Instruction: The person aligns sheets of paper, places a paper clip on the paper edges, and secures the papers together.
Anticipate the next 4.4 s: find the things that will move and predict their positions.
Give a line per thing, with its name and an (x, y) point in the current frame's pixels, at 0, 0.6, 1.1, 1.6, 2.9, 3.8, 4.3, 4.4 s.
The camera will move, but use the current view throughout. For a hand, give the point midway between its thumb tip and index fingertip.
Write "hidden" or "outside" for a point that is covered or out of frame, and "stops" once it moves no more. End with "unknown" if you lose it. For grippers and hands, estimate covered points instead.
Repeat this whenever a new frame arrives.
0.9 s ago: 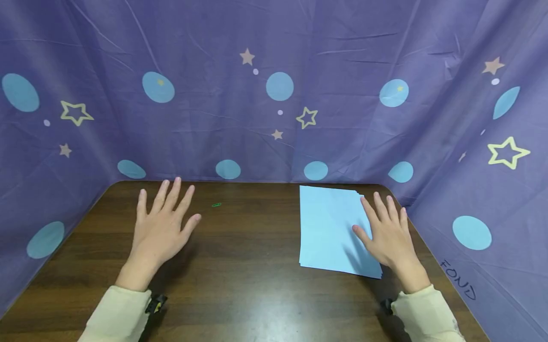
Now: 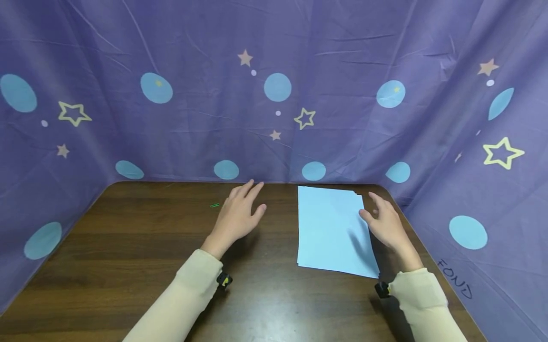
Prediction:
left hand: (257, 194) (278, 202) (290, 212) (297, 220) (301, 236) stops
right hand: (359, 200) (360, 202) (360, 204) (362, 206) (356, 211) (353, 210) stops

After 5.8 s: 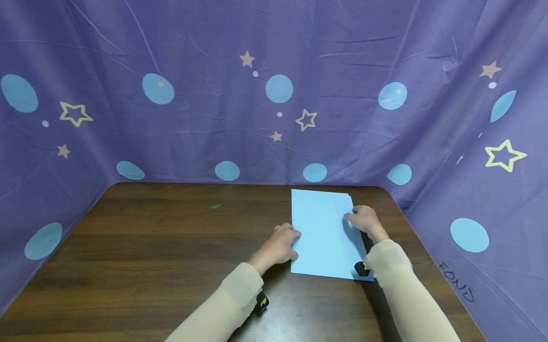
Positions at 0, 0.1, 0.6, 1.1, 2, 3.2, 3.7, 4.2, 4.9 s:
stack of light blue paper sheets: (326, 232) (325, 232) (319, 234) (309, 237) (293, 244) (279, 252) stops
left hand: (292, 244) (291, 245) (284, 247) (274, 252) (254, 260) (242, 270) (244, 243) (241, 233) (238, 228)
right hand: (345, 212) (344, 212) (338, 214) (331, 216) (315, 220) (303, 225) stops

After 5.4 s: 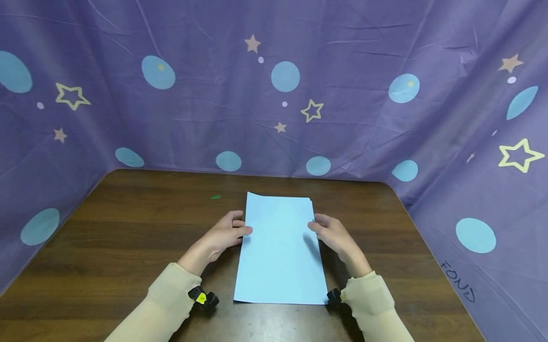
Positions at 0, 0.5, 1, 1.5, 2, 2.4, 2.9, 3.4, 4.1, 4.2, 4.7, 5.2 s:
stack of light blue paper sheets: (280, 246) (280, 247) (279, 240) (282, 233) (284, 229) (284, 223) (283, 214) (284, 203) (285, 194) stops
left hand: (241, 221) (241, 226) (241, 219) (247, 215) (248, 212) (246, 208) (241, 200) (238, 194) stops
right hand: (306, 219) (306, 219) (309, 219) (312, 217) (312, 214) (316, 209) (319, 199) (322, 194) (325, 191) (325, 191) (324, 192) (323, 195)

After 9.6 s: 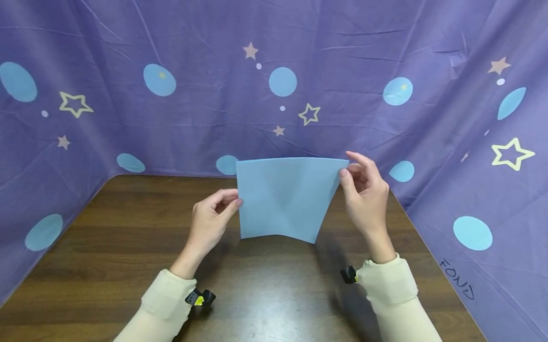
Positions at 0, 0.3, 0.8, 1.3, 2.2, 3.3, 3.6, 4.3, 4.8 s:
right hand: (338, 162) (337, 163) (332, 158) (279, 156) (248, 154) (246, 160) (249, 159) (245, 161) (250, 160)

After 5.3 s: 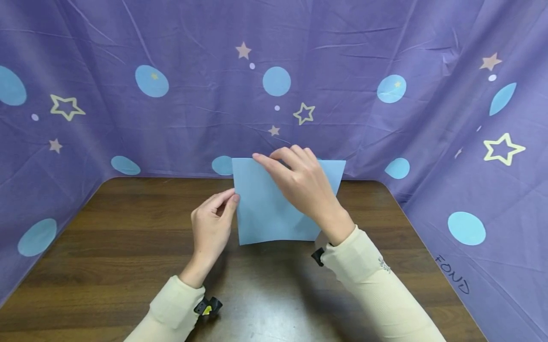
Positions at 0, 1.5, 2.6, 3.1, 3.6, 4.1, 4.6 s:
right hand: (256, 159) (267, 158) (276, 158) (278, 157) (285, 158) (297, 156) (308, 155)

